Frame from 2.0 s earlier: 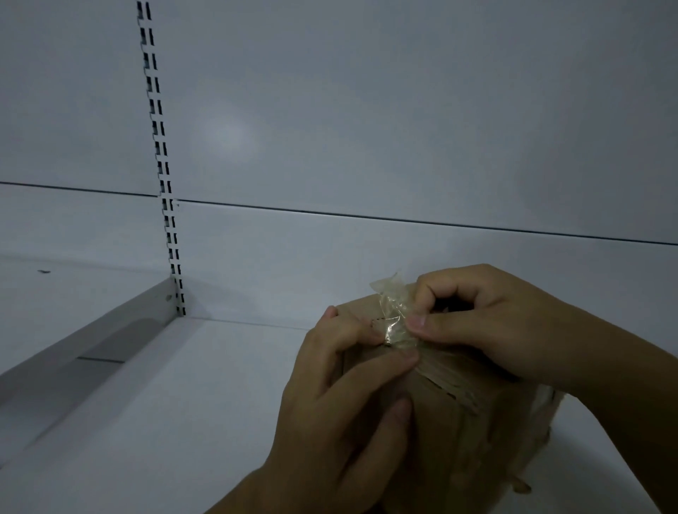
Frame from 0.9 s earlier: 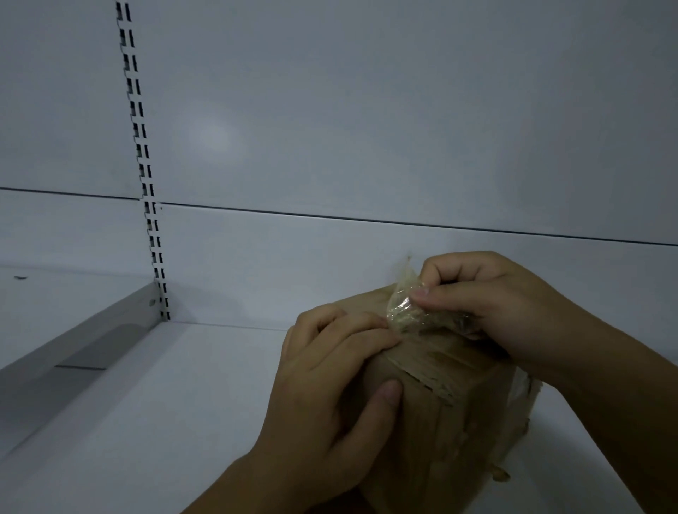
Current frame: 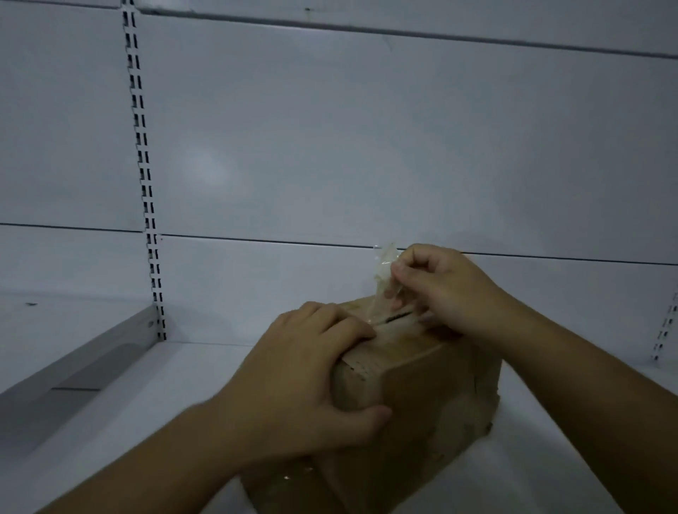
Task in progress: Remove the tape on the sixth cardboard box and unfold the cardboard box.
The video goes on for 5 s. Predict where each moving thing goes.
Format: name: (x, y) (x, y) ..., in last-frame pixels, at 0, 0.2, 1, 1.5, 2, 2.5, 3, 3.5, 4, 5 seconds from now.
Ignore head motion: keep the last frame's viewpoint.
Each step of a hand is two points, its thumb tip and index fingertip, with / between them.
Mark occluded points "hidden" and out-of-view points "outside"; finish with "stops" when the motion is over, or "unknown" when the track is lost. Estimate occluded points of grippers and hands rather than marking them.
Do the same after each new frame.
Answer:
brown cardboard box: (394, 403) (391, 407) (377, 408) (330, 411) (279, 404) (285, 416) (287, 409) (280, 412) (281, 408) (289, 410)
strip of clear packing tape: (386, 283) (392, 300) (452, 272) (490, 287) (440, 331) (448, 335) (411, 376) (411, 376) (378, 344) (402, 328)
left hand: (393, 418)/(388, 331) (325, 423)/(359, 328) (396, 401)/(380, 294) (339, 360)/(337, 314) (342, 338)/(334, 317) (375, 332)/(369, 305) (380, 326)/(375, 302) (377, 331)/(372, 309) (367, 331)/(366, 301) (364, 335)/(377, 304)
right hand: (391, 263)/(391, 286) (394, 286)/(400, 310) (465, 245)/(443, 256) (521, 239)/(484, 250) (470, 324)/(473, 339) (482, 294)/(508, 352) (430, 311)/(429, 287) (355, 395)/(344, 345) (388, 352)/(391, 363) (424, 260)/(410, 276)

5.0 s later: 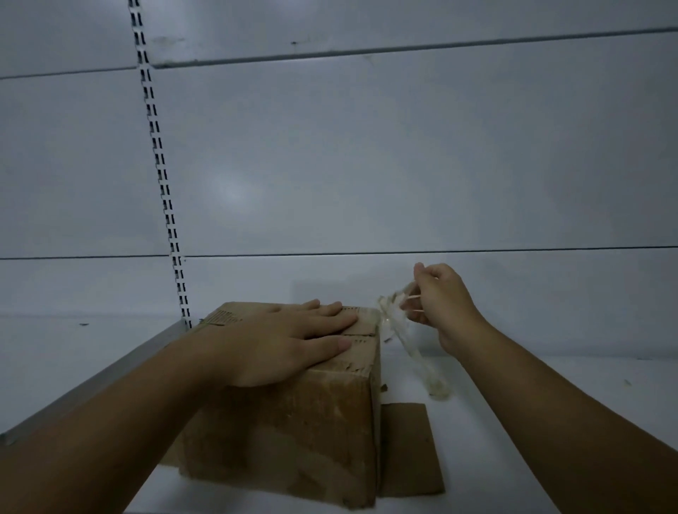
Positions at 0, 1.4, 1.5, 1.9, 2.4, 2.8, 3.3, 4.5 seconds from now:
brown cardboard box: (286, 405) (320, 408) (294, 405) stops
strip of clear packing tape: (405, 329) (467, 291) (474, 283) (572, 294) (627, 402) (616, 469) outside outside
left hand: (350, 335)/(367, 306) (361, 301)/(359, 289) (420, 283)/(435, 260) (564, 324)/(553, 323) (591, 332)/(653, 347) (565, 380)/(652, 448) outside outside
right hand: (418, 261)/(407, 278) (509, 214)/(483, 212) (519, 210)/(495, 203) (608, 188)/(595, 176) (597, 433)/(553, 373) outside outside outside

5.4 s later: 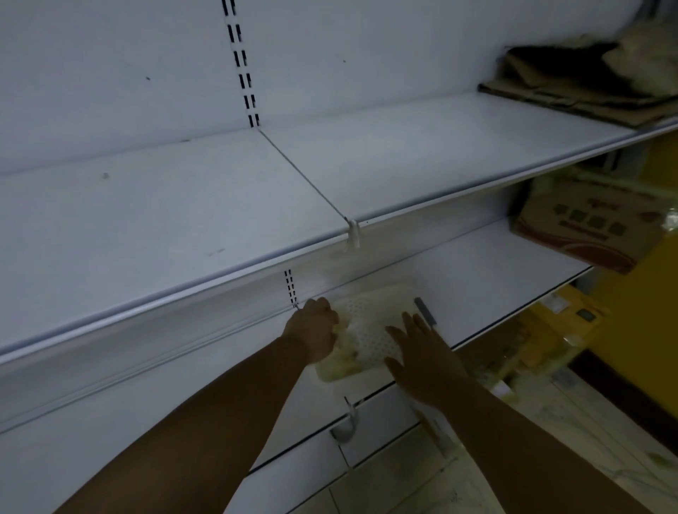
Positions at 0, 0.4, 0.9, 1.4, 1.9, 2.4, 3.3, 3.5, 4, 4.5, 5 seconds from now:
left hand: (335, 328)/(337, 311) (371, 351)/(370, 308) unknown
right hand: (383, 350)/(385, 315) (407, 389)/(411, 336) (195, 356)/(230, 199) unknown

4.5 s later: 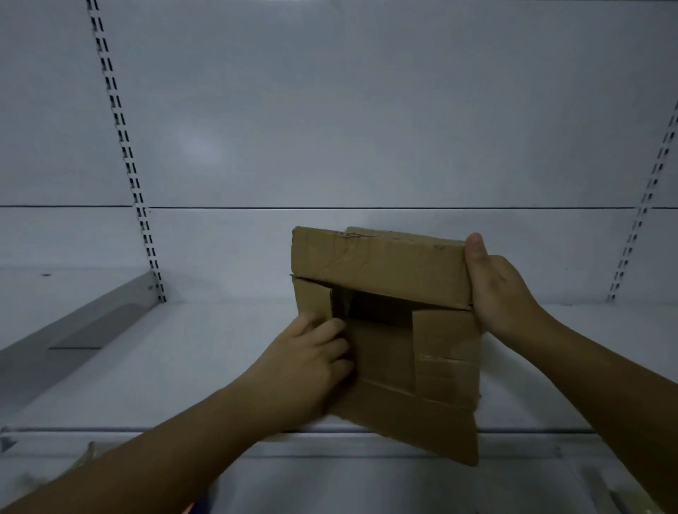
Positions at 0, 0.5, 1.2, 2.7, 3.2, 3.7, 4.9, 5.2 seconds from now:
brown cardboard box: (390, 334) (367, 338) (361, 354) (362, 375) (668, 433) outside outside outside
left hand: (332, 394)/(345, 375) (291, 393)/(297, 399) (460, 442)/(467, 440) (273, 335)/(263, 320) unknown
right hand: (474, 234)/(439, 269) (458, 228)/(433, 272) (388, 288)/(383, 324) (440, 371)/(476, 340) unknown

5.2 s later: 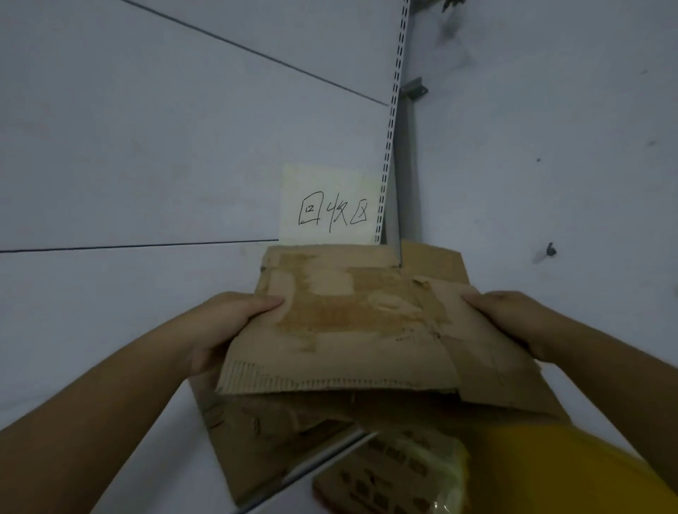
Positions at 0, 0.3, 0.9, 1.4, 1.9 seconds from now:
brown cardboard box: (371, 329) (344, 300) (333, 339) (328, 353) (324, 354)
left hand: (284, 298)/(289, 321) (276, 285)/(274, 307) (277, 331)/(262, 339) (305, 349)/(270, 334) (303, 348)/(267, 334)
right hand: (461, 288)/(461, 307) (406, 261)/(405, 266) (369, 302)/(369, 309) (362, 325)/(344, 313) (356, 323)/(355, 335)

